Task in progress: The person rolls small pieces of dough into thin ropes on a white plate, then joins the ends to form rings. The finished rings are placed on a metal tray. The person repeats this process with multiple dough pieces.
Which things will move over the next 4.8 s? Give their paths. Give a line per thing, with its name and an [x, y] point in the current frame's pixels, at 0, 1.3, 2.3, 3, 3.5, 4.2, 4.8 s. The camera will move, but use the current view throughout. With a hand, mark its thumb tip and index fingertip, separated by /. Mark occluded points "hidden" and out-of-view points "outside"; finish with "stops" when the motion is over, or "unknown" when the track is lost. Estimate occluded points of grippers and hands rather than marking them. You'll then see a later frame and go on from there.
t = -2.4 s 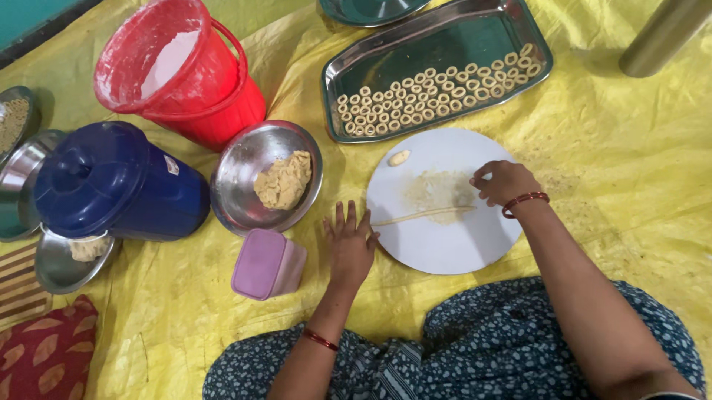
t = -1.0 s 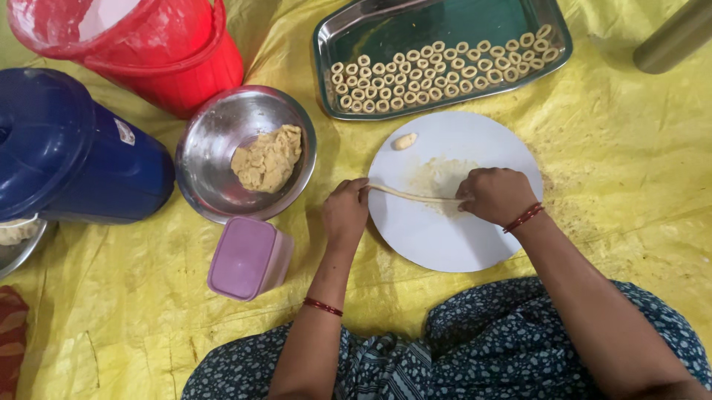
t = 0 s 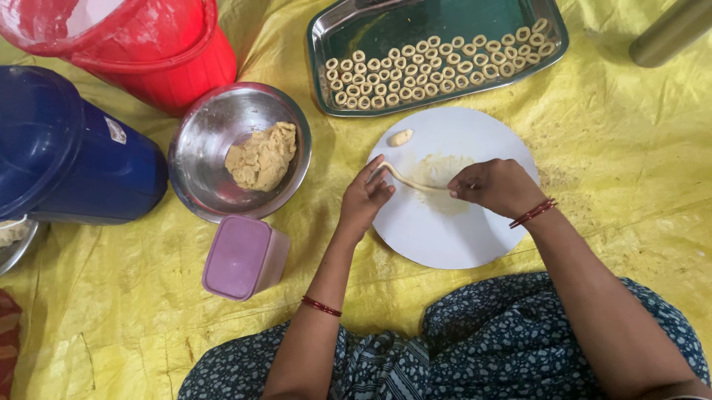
small dough ring: hidden hidden [428, 205] [430, 209] [430, 215] [424, 211] [432, 221]
left hand: [393, 192]/[382, 158] [409, 188]/[408, 181] [422, 202]/[416, 176] [421, 206]/[418, 181] [424, 213]/[418, 196] [430, 221]/[411, 202] [424, 215]/[419, 205]
right hand: [454, 195]/[454, 188] [448, 185]/[439, 174] [441, 207]/[434, 194] [439, 206]/[436, 182] [438, 210]/[434, 190] [428, 214]/[425, 193] [439, 196]/[436, 185]

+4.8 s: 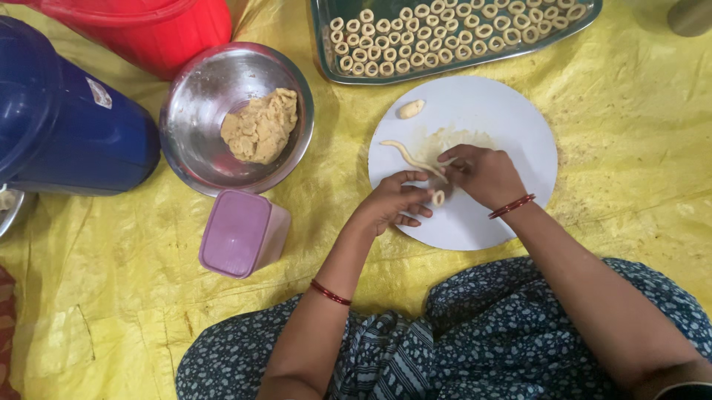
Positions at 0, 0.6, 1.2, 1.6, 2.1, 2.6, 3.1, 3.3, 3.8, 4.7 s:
thin dough rope: [412, 161] [411, 154] [411, 154] [411, 154] [411, 154] [411, 154] [403, 169] [399, 175] [401, 170] [414, 163]
small dough ring: [438, 198] [428, 185] [458, 125] [409, 18] hidden hidden hidden hidden hidden hidden
left hand: [431, 191]/[425, 180] [423, 174]/[419, 169] [398, 152]/[403, 140] [393, 144]/[400, 136] [390, 141]/[396, 135] [401, 145]/[408, 136] [418, 168]/[427, 170] [426, 187]/[438, 192] [415, 174]/[411, 168] [423, 172]/[429, 174]
right hand: [447, 171]/[444, 160] [436, 180]/[434, 170] [468, 124]/[463, 117] [411, 15]/[414, 13] [387, 6]/[398, 2] [447, 47]/[452, 56] [450, 193]/[460, 181] [444, 187]/[449, 182] [441, 182]/[441, 178] [436, 185]/[433, 172]

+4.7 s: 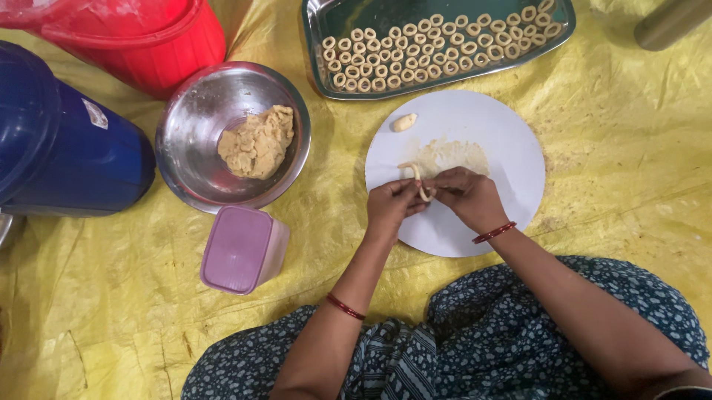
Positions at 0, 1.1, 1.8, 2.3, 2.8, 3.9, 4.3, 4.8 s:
thin dough rope: [416, 172] [420, 181] [418, 181] [426, 184] hidden [439, 194] [447, 157] [447, 157]
left hand: [419, 183]/[424, 185] [421, 189]/[422, 190] [419, 197]/[412, 180] [425, 197]/[415, 181] [424, 196]/[422, 177] [426, 202]/[423, 182] [420, 186]/[419, 176] [423, 193]/[417, 172]
right hand: [432, 194]/[429, 183] [432, 195]/[433, 175] [429, 199]/[428, 177] [440, 188]/[436, 167] [436, 204]/[422, 188] [443, 202]/[433, 190] [445, 182]/[440, 170] [437, 189]/[439, 182]

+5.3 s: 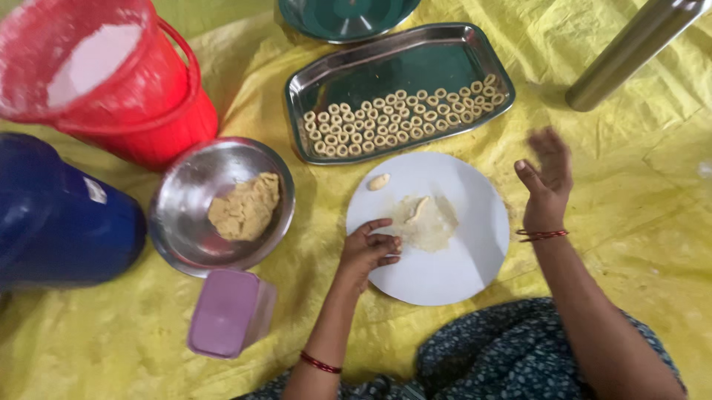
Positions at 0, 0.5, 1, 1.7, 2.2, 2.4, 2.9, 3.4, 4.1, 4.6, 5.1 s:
thin dough rope: [419, 208] [419, 208] [419, 208] [419, 208] [419, 208] [419, 208] [419, 208] [419, 208] [419, 208] [402, 221] hidden
small dough ring: [397, 243] [395, 239] [362, 151] hidden hidden hidden hidden hidden hidden hidden hidden
left hand: [398, 243]/[390, 223] [391, 237]/[387, 223] [354, 151]/[352, 145] [356, 110]/[365, 93] [351, 113]/[362, 94] [353, 108]/[363, 92] [348, 111]/[360, 97] [347, 112]/[356, 92] [407, 185]/[414, 169] [397, 227]/[390, 210] [435, 230]/[401, 202]
right hand: [511, 169]/[533, 138] [435, 221]/[430, 213] [440, 207]/[436, 200] [440, 207]/[439, 204] [438, 207]/[437, 203] [437, 205]/[436, 201] [439, 206]/[438, 201] [437, 204]/[437, 201] [463, 174]/[451, 173] [488, 171]/[476, 171] [482, 173]/[471, 172]

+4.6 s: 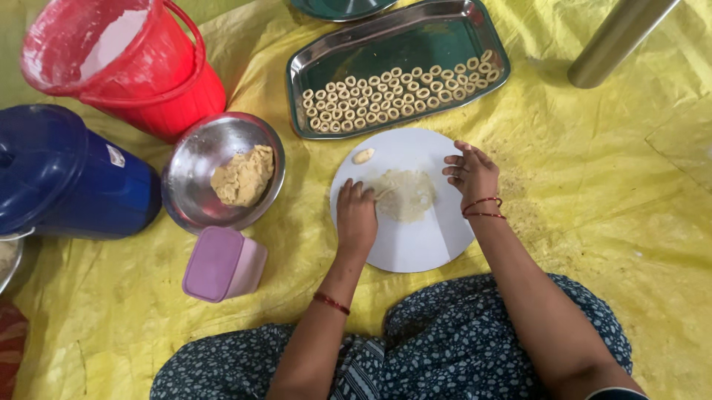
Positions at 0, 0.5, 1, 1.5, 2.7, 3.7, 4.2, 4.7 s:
thin dough rope: [382, 194] hidden hidden hidden hidden [375, 200] [373, 202] [370, 204]
left hand: [375, 200]/[370, 183] [413, 204]/[380, 175] [406, 199]/[376, 170] [412, 210]/[381, 177] [420, 233]/[392, 198] [365, 212]/[362, 195] [346, 198]/[347, 183] [346, 199]/[348, 184]
right hand: [468, 145]/[457, 145] [463, 147]/[452, 147] [460, 147]/[450, 147] [458, 150]/[449, 149] [456, 148]/[448, 147] [392, 205]/[386, 188] [363, 251]/[380, 201] [368, 246]/[382, 196]

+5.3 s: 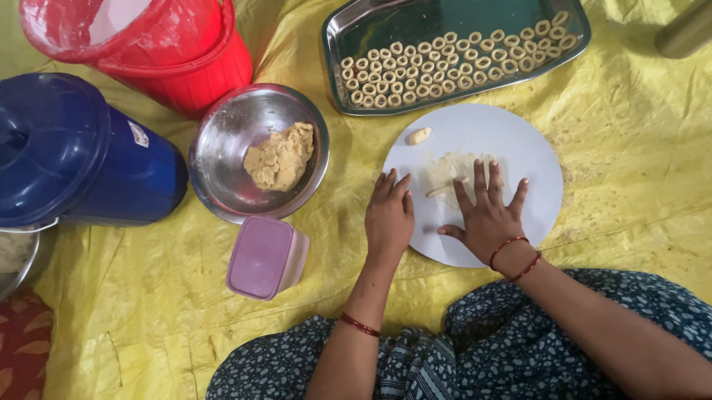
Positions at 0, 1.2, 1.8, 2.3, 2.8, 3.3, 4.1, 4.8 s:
thin dough rope: [441, 190] [434, 183] [440, 191] [445, 190] [450, 189] [456, 188] [455, 188] [439, 190]
right hand: [440, 230]/[460, 180] [421, 223]/[440, 174] [432, 234]/[452, 179] [417, 236]/[433, 182] [427, 230]/[443, 176] [462, 217]/[486, 173] [445, 225]/[475, 176] [425, 226]/[447, 177]

